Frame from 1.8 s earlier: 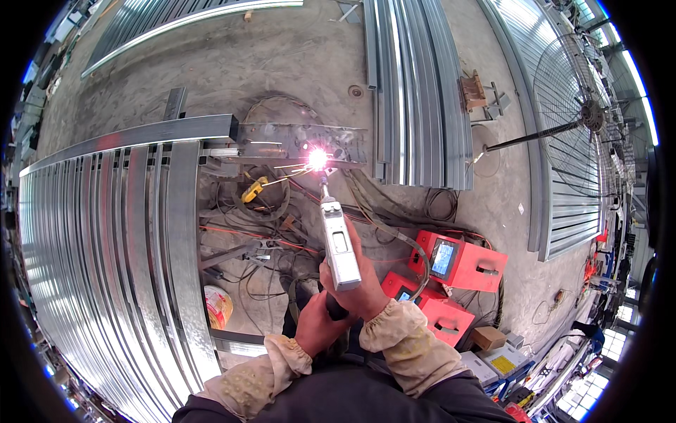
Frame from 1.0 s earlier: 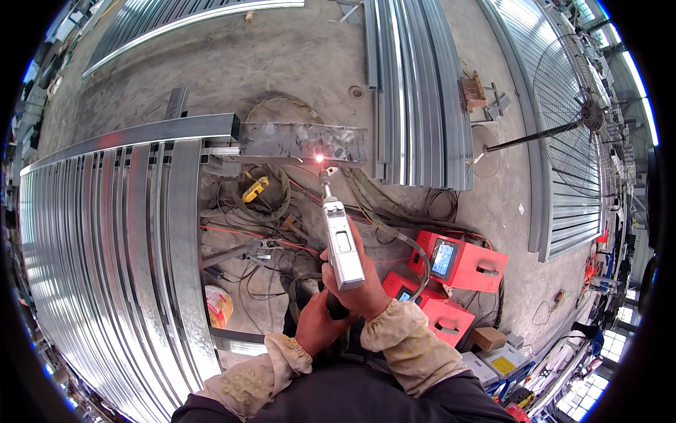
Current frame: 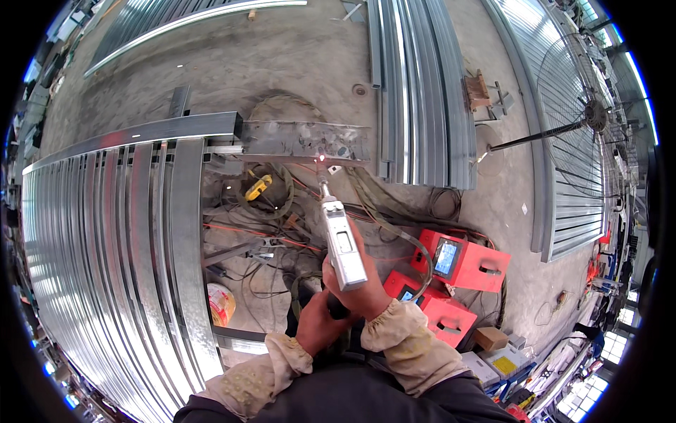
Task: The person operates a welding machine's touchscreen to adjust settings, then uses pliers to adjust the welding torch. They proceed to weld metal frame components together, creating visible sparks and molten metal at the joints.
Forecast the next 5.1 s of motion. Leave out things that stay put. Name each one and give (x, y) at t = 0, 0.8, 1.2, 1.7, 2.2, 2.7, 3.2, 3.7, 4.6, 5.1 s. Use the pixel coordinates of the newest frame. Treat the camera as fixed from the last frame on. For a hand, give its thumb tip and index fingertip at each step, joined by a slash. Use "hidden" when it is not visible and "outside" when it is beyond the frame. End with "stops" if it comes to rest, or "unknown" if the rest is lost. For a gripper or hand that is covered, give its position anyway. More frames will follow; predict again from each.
silver handheld welding torch: (341, 239) (324, 302) (299, 363) (262, 398) outside (341, 420) outside outside stops
left hand: (360, 315)/(343, 296) (322, 339)/(313, 319) (303, 373)/(295, 354) (293, 413)/(278, 405) outside outside outside outside stops
right hand: (325, 268)/(351, 217) (294, 350)/(312, 307) (277, 404)/(275, 383) unknown

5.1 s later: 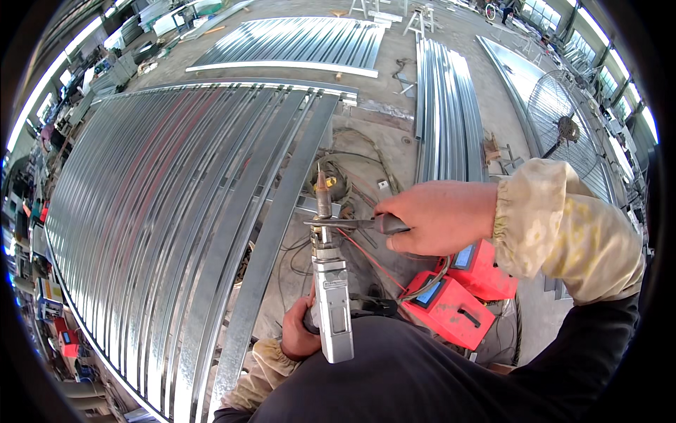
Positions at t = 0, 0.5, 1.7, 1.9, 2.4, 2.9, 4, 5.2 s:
silver handheld welding torch: (330, 277) (325, 281) (322, 296) (320, 295) (321, 295) (325, 295) (231, 262) (209, 281)
long-nose pliers: (370, 223) (366, 231) (367, 243) (365, 242) (368, 242) (374, 242) (339, 164) (270, 226)
left hand: (338, 327)/(319, 306) (326, 319)/(320, 310) (329, 330)/(324, 319) (329, 330)/(324, 320) (329, 331)/(323, 321) (328, 331)/(324, 318) (258, 330)/(266, 295) (240, 295)/(229, 242)
right hand: (396, 242)/(387, 220) (395, 253)/(383, 232) (392, 257)/(376, 242) (388, 257)/(371, 241) (392, 256)/(374, 241) (399, 256)/(377, 241) (295, 207)/(294, 183) (241, 283)/(245, 243)

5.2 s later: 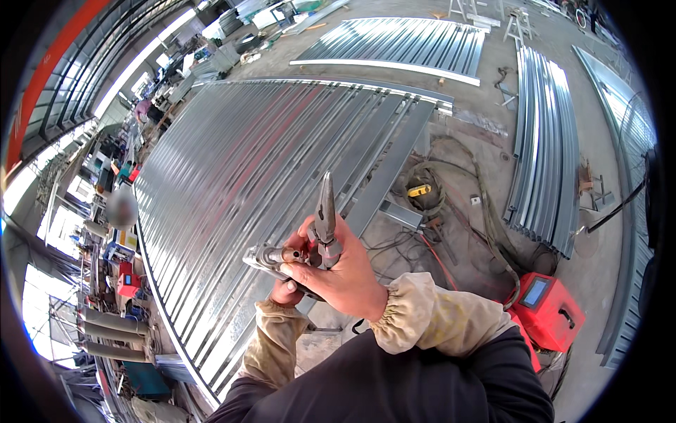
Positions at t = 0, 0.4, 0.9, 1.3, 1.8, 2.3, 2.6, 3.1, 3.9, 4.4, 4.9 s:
silver handheld welding torch: (269, 259) (265, 263) (266, 263) (271, 263) (279, 257) (285, 251) (288, 250) (293, 247) (301, 248) (315, 248) (323, 250)
long-nose pliers: (326, 224) (317, 231) (320, 230) (323, 225) (343, 215) (366, 243) (367, 250) (373, 244) (370, 246) (382, 245) (388, 247)
left hand: (296, 278)/(302, 230) (293, 287)/(304, 236) (289, 291)/(303, 241) (293, 288)/(310, 275) (299, 288)/(311, 279) (298, 285)/(311, 276) (301, 283)/(312, 275) (304, 279)/(313, 273) (315, 283)/(317, 278) (326, 283)/(323, 280) (329, 282)/(324, 282)
right hand: (289, 266)/(300, 234) (282, 273)/(294, 242) (283, 271)/(294, 242) (286, 267)/(297, 237) (306, 251)/(314, 226) (354, 261)/(357, 245) (361, 263)/(362, 238) (370, 261)/(372, 234) (386, 258)/(376, 236) (392, 258)/(389, 240) (397, 262)/(394, 243)

